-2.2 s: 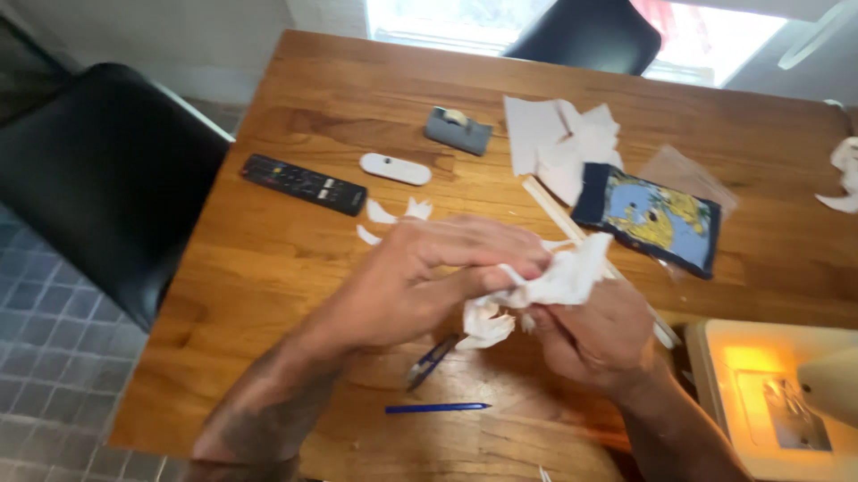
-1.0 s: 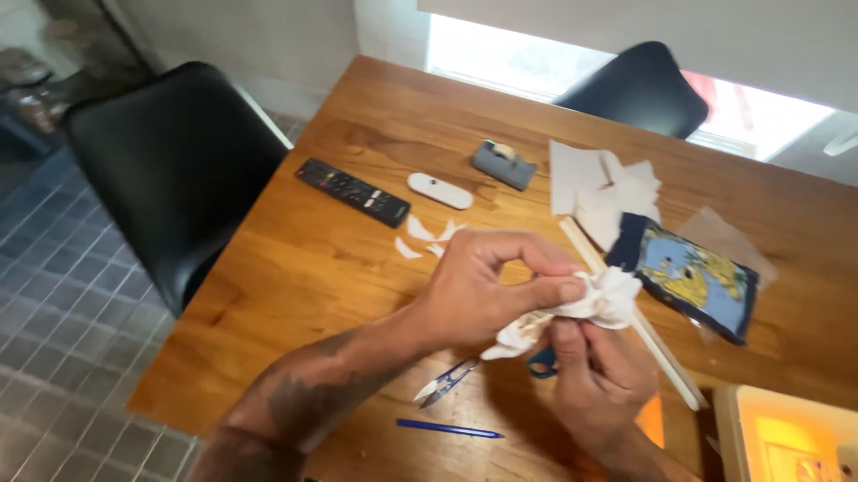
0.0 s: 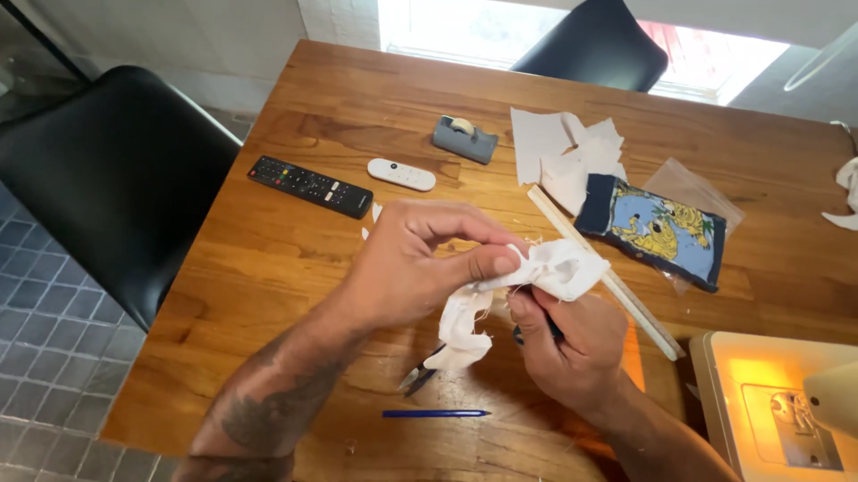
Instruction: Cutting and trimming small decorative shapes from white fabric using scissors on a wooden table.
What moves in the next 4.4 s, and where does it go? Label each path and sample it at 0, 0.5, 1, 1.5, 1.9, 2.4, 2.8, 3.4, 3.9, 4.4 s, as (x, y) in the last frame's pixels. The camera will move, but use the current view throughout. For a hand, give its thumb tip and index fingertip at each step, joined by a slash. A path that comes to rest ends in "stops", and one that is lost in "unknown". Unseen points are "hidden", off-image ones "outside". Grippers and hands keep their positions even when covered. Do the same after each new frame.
white fabric strip with pointed shapes: (516, 278) (524, 277) (482, 262) (511, 316) (451, 344) (457, 345) (463, 336) (472, 338) (455, 305) (463, 316)
blue-handled thread snips: (421, 374) (421, 374) (421, 374) (421, 374) (421, 374) (421, 374) (421, 374) (421, 374) (428, 375) (511, 378)
left hand: (517, 262)/(519, 248) (520, 267)/(504, 266) (494, 220)/(490, 218) (465, 334)/(473, 307) (364, 316)/(380, 312) (437, 357)/(440, 338) (438, 330)/(444, 323) (461, 345)/(462, 306) (450, 313)/(440, 278) (452, 334)/(454, 281)
right hand: (523, 300)/(518, 302) (521, 298)/(515, 311) (508, 284)/(552, 255) (560, 317)/(548, 321) (541, 399)/(547, 386) (484, 375)/(491, 345) (496, 349)/(507, 342) (494, 340)/(505, 332) (436, 371)/(425, 355) (471, 374)/(477, 345)

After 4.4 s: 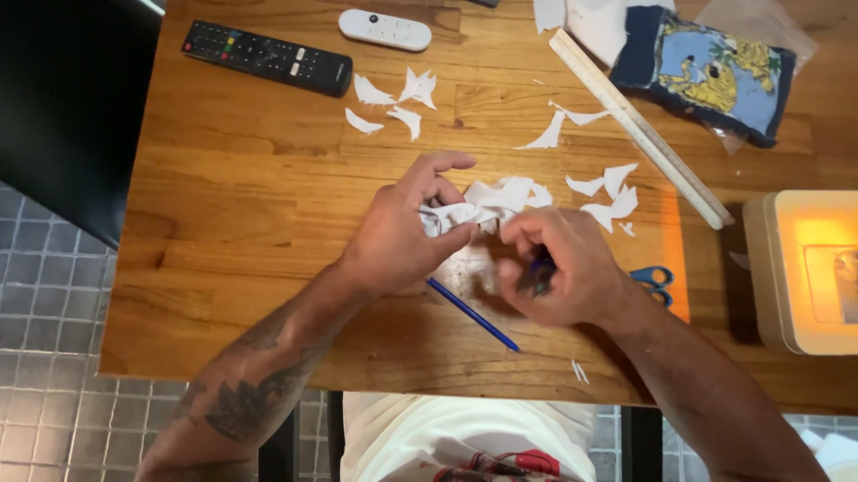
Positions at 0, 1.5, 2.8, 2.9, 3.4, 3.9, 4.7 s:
white fabric strip with pointed shapes: (483, 206) (510, 180) (519, 199) (526, 207) (501, 196) (492, 203) (497, 207)
blue-handled thread snips: (542, 270) (596, 233) (601, 231) (603, 231) (569, 216) (557, 211) (541, 204)
left hand: (471, 228)/(468, 165) (498, 180)/(492, 175) (516, 220)/(509, 205) (524, 232)/(508, 170) (495, 199)/(480, 177) (494, 200)/(474, 182) (501, 217)/(479, 197)
right hand: (498, 271)/(503, 238) (547, 205)/(549, 194) (541, 198)/(540, 196) (543, 195)/(541, 192) (609, 206)/(547, 214) (558, 219)/(570, 180) (560, 207)/(555, 182)

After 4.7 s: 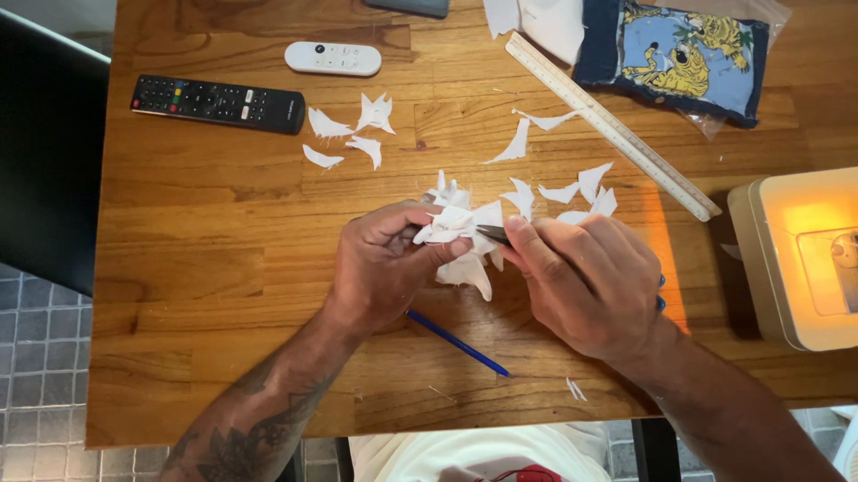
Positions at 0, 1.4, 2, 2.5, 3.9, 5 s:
white fabric strip with pointed shapes: (463, 234) (490, 245) (478, 247) (456, 225) (469, 215) (480, 232)
blue-handled thread snips: (499, 234) (576, 221) (555, 237) hidden (484, 252) (543, 224)
left hand: (468, 245)/(442, 226) (494, 276)/(484, 250) (466, 233)/(470, 239) (445, 209)/(439, 223) (468, 249)/(446, 243) (484, 262)/(469, 260)
right hand: (513, 243)/(504, 217) (516, 221)/(531, 223) (488, 244)/(495, 221) (541, 248)/(487, 257) (503, 249)/(497, 310) (500, 234)/(502, 240)

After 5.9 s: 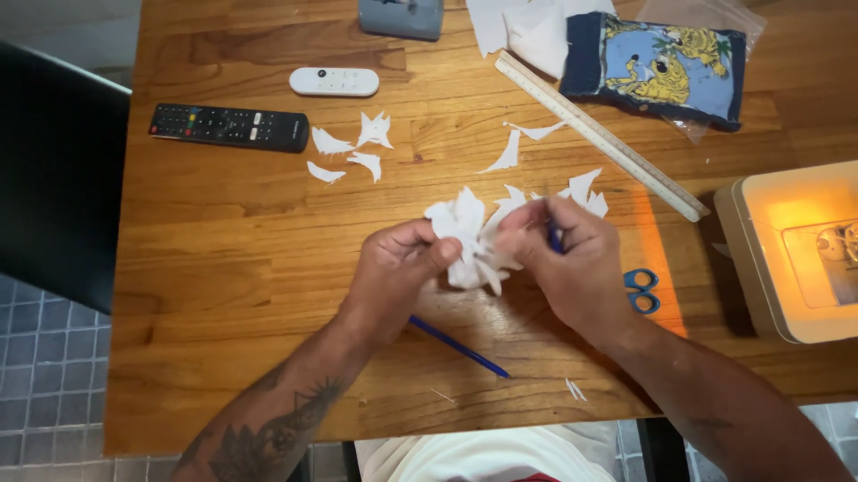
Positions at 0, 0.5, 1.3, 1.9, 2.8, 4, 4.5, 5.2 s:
blue-handled thread snips: (552, 233) (549, 232) (476, 251) (478, 250) hidden (550, 245) (532, 233) (515, 239)
left hand: (457, 242)/(451, 249) (446, 234)/(433, 247) (454, 246)/(442, 245) (457, 250)/(442, 244) (452, 245)/(441, 243) (441, 232)/(430, 240) (472, 260)/(458, 263) (464, 246)/(455, 242)
right hand: (495, 228)/(503, 219) (501, 229)/(503, 220) (494, 253)/(483, 306) (498, 254)/(488, 309) (507, 248)/(501, 287) (495, 244)/(502, 238) (495, 246)/(498, 243) (517, 254)/(502, 267)

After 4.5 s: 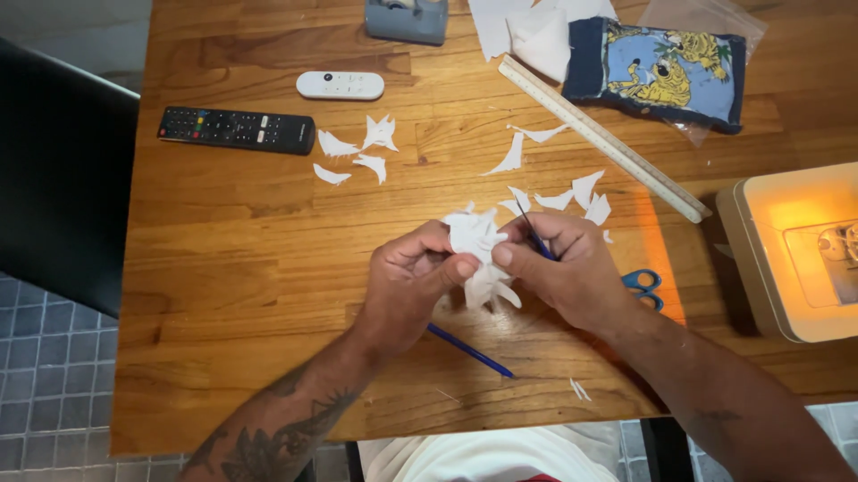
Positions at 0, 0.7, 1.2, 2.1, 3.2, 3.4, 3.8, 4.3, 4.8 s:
white fabric strip with pointed shapes: (479, 253) (468, 246) (465, 239) (464, 238) (468, 245) (477, 253) (467, 246) (467, 244) (473, 260)
blue-handled thread snips: (535, 234) (519, 240) (489, 254) (485, 254) (533, 236) (531, 227) (529, 240) (545, 257) (543, 248)
left hand: (476, 261)/(462, 264) (468, 247)/(459, 244) (469, 252)/(460, 248) (470, 253)/(460, 249) (473, 262)/(460, 260) (483, 273)/(472, 272) (476, 259)/(464, 265) (430, 232)/(414, 241) (449, 234)/(446, 223)
right hand: (499, 247)/(501, 245) (521, 255)/(505, 267) (502, 261)/(503, 314) (500, 256)/(513, 313) (495, 242)/(497, 245) (489, 238)/(493, 242) (478, 260)/(488, 250) (489, 261)/(497, 253) (493, 251)/(498, 242)

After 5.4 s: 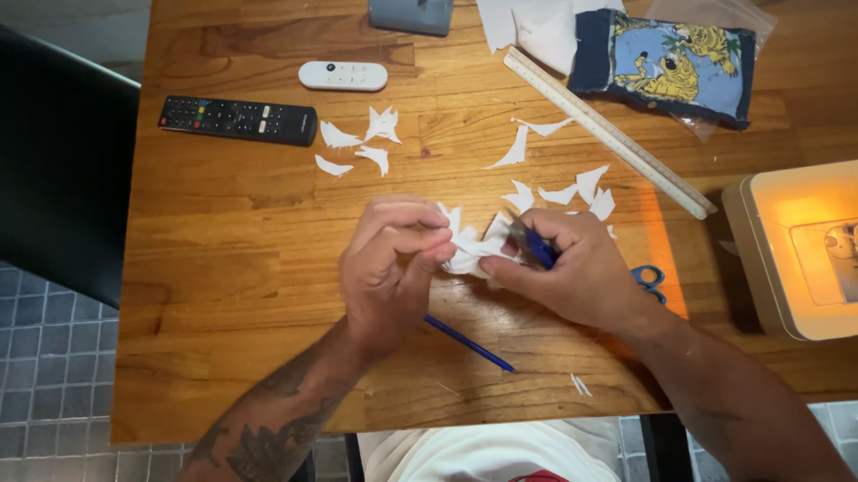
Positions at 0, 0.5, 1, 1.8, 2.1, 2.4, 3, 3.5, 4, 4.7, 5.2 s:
white fabric strip with pointed shapes: (475, 246) (465, 278) (466, 272) (474, 267) (472, 267) (470, 256) (463, 270) stops
blue-handled thread snips: (532, 242) (526, 260) (540, 244) (579, 236) (569, 241) (551, 268) (518, 239) (524, 237) (522, 245) stops
left hand: (453, 240)/(448, 234) (449, 247)/(448, 241) (472, 302)/(467, 221) (470, 252)/(469, 243) (476, 255)/(474, 245) (458, 241)/(462, 238) (465, 259)/(470, 249) (461, 248)/(479, 240) (467, 255)/(477, 248) (469, 255)/(479, 256) (467, 255)/(481, 256)
right hand: (484, 263)/(503, 257) (493, 271)/(499, 259) (497, 259)/(512, 254) (519, 240)/(522, 232) (507, 246)/(515, 234) (525, 277)/(535, 246) (521, 255)/(513, 199) (521, 235)/(503, 224) (527, 236)/(498, 235) (550, 236)/(492, 238) (551, 234)/(493, 235)

